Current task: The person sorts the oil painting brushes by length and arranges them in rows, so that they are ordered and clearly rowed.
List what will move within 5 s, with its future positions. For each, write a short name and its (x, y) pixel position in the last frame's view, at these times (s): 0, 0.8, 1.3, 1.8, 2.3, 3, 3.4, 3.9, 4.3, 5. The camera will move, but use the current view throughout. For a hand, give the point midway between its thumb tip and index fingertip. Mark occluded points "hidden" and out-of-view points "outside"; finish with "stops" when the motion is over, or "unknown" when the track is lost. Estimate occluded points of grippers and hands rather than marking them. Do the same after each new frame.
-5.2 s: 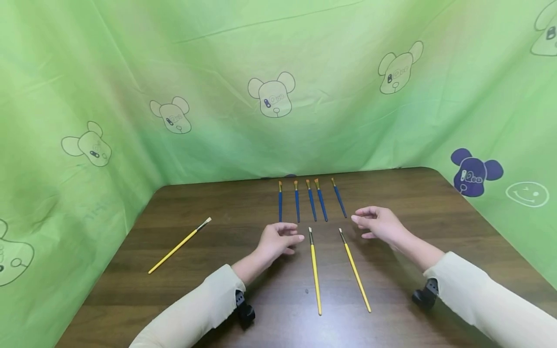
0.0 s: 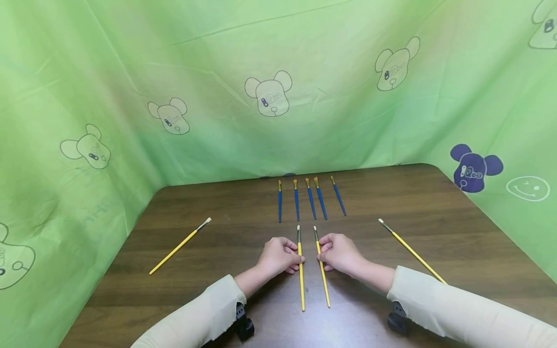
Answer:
left hand: (316, 256) (316, 255) (316, 255) (314, 255) (292, 245) (235, 239) (200, 227) (186, 234) (190, 239) (198, 240)
right hand: (333, 252) (334, 252) (334, 251) (338, 247) (353, 233) (394, 231) (413, 231) (417, 233) (417, 237) (415, 241)

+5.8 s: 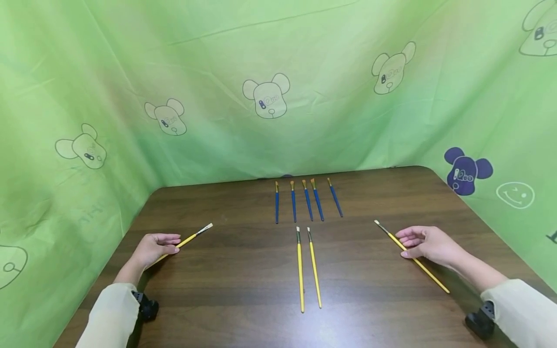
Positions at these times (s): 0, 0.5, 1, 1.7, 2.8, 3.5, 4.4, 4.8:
long yellow paintbrush: (178, 246) (177, 247) (186, 246) (214, 244) (260, 260) (272, 264) (275, 267) (277, 267)
long yellow paintbrush: (411, 255) (411, 256) (406, 249) (383, 247) (352, 255) (339, 260) stops
left hand: (195, 243) (195, 242) (204, 240) (232, 239) (279, 252) (290, 257) (293, 260) (295, 261)
right hand: (413, 247) (414, 246) (410, 240) (389, 237) (359, 243) (348, 250) (345, 253) (345, 255)

